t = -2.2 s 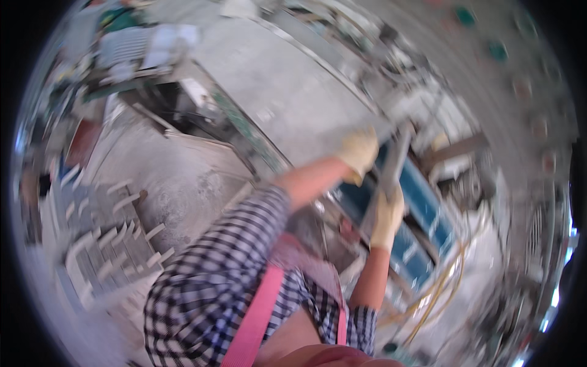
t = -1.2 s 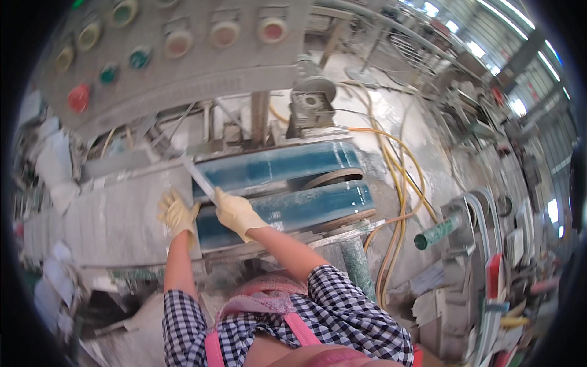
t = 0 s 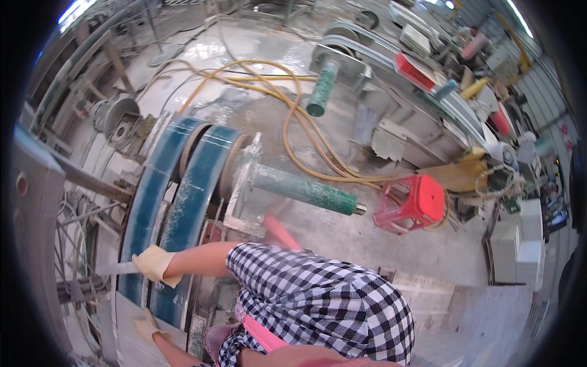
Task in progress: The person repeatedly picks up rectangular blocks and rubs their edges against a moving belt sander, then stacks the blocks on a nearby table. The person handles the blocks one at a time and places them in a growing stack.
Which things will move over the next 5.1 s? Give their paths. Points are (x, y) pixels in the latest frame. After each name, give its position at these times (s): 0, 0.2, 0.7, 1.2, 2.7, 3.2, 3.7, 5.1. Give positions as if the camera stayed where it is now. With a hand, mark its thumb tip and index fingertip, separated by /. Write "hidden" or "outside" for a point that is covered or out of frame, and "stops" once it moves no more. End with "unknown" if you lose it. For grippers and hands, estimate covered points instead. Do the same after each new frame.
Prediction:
bundle of white marble tiles: (128, 268) (130, 268) (139, 266) (150, 266) (150, 288) (143, 275) (143, 274) (194, 289)
left hand: (146, 311)/(136, 318) (145, 305)/(139, 312) (143, 325)/(143, 323) (134, 287)/(130, 286) (148, 298)/(152, 293) (147, 273)/(141, 265) (129, 272)/(123, 260) (201, 327)/(172, 321)
right hand: (149, 271)/(138, 258) (149, 270)/(136, 256) (155, 265)/(154, 256) (154, 269)/(141, 246) (167, 297)/(163, 276) (168, 286)/(165, 277) (174, 285)/(172, 278) (217, 259)/(190, 229)

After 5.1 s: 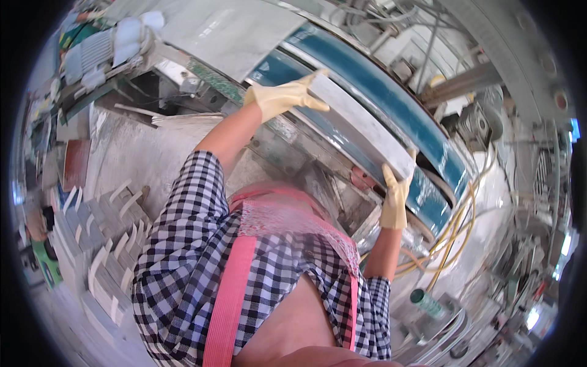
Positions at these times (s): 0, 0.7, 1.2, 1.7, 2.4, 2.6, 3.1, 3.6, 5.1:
bundle of white marble tiles: (361, 127) (363, 131) (355, 138) (192, 252) (109, 321) (100, 313) stops
left hand: (321, 110)/(327, 77) (319, 116)/(325, 91) (295, 147)/(291, 125) (190, 278)/(184, 260) (130, 338)/(130, 339) (121, 327)/(120, 329) (121, 321)/(120, 325) (119, 320)/(119, 329) (187, 319)/(192, 318)
right hand: (384, 167)/(410, 150) (382, 171)/(404, 159) (397, 157)/(393, 148) (206, 225)/(210, 205) (94, 299)/(85, 289) (90, 292)/(81, 288) (93, 293)/(89, 292) (90, 292)/(84, 285) (87, 282)/(86, 280)

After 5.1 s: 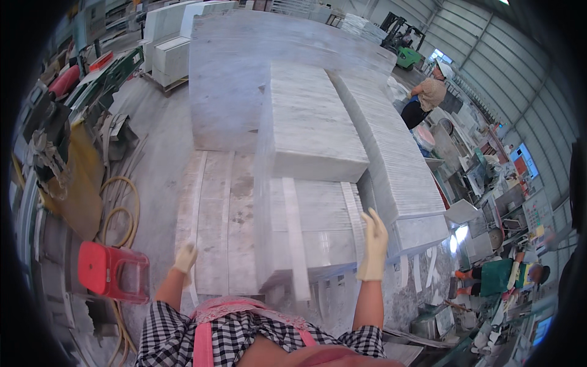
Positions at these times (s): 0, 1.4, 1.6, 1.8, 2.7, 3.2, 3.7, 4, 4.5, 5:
left hand: (196, 248)/(192, 247) (198, 291)/(197, 288) (256, 320)/(255, 316) (298, 352)/(297, 349) outside outside stops
right hand: (370, 220)/(370, 211) outside outside outside unknown

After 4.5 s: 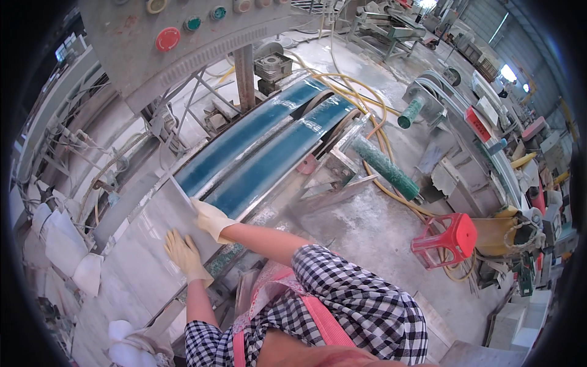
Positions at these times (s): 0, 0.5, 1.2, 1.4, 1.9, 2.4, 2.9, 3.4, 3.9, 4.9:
bundle of white marble tiles: (188, 215) (191, 190) (193, 188) (196, 193) (180, 206) (183, 206) (181, 211) (185, 212) (187, 210) (188, 206)
white marble tile: (144, 264) (144, 264) (144, 264) (144, 264) (144, 264) (144, 264) (144, 264) (144, 264) (156, 256) (144, 270)
left hand: (186, 236)/(173, 230) (183, 223)/(171, 216) (191, 199)/(169, 195) (163, 207)/(158, 206) (173, 204)/(170, 204) (180, 224)/(160, 221) (157, 224)/(159, 220) (164, 241)/(144, 238) (162, 240)/(156, 240) (150, 251)/(135, 252)
right hand: (194, 215)/(191, 207) (215, 208)/(219, 201) (212, 207)/(208, 203) (209, 207)/(204, 206) (191, 225)/(197, 216) (204, 219)/(200, 216) (194, 222)/(200, 217) (198, 216)/(200, 221) (201, 210)/(201, 220) (200, 217)/(204, 209)

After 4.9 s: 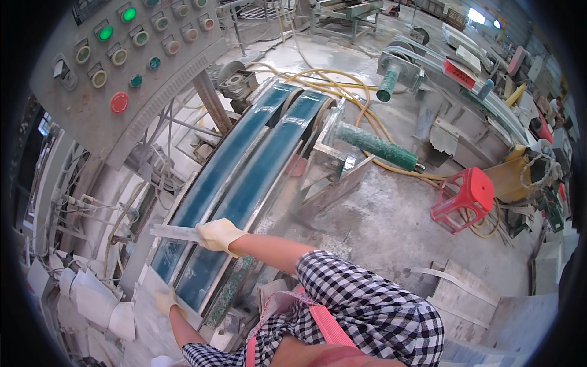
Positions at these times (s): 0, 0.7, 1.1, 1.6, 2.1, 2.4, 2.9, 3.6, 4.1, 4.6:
bundle of white marble tiles: (183, 234) (185, 232) (186, 230) (187, 230) (198, 242) (208, 253) (206, 253) (206, 246) stops
white marble tile: (165, 302) (164, 301) (179, 266) hidden hidden hidden hidden hidden hidden hidden
left hand: (171, 284)/(158, 289) (166, 286)/(161, 286) (166, 269)/(167, 264) (160, 236)/(154, 217) (186, 261)/(175, 250) (201, 276)/(183, 265) (182, 282)/(176, 277) (185, 278)/(179, 274) (197, 282)/(184, 274) (203, 282)/(184, 276)
right hand: (202, 241)/(204, 233) (205, 241)/(208, 232) (204, 239)/(208, 229) (214, 240)/(210, 226) (224, 237)/(208, 228) (231, 236)/(207, 231) (231, 234)/(202, 222) (229, 229)/(222, 201) (235, 230)/(223, 204) (237, 230)/(230, 212)

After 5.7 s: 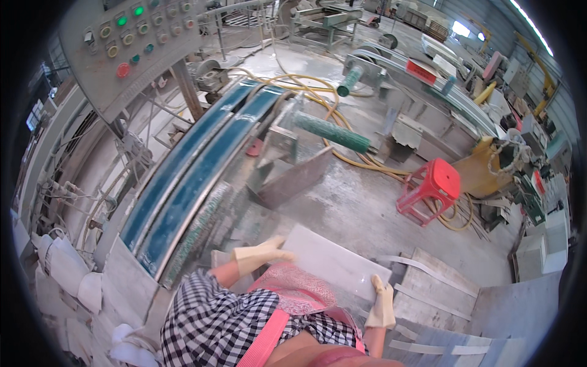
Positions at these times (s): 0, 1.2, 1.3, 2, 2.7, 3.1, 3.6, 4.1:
bundle of white marble tiles: (332, 263) (485, 351) (487, 353) (492, 366) stops
left hand: (295, 260)/(293, 248) (485, 317)/(494, 306) (488, 322)/(496, 312) (499, 342)/(504, 338) (500, 346)/(506, 338) (515, 338)/(508, 337) stops
right hand: (373, 278)/(371, 277) outside outside outside unknown

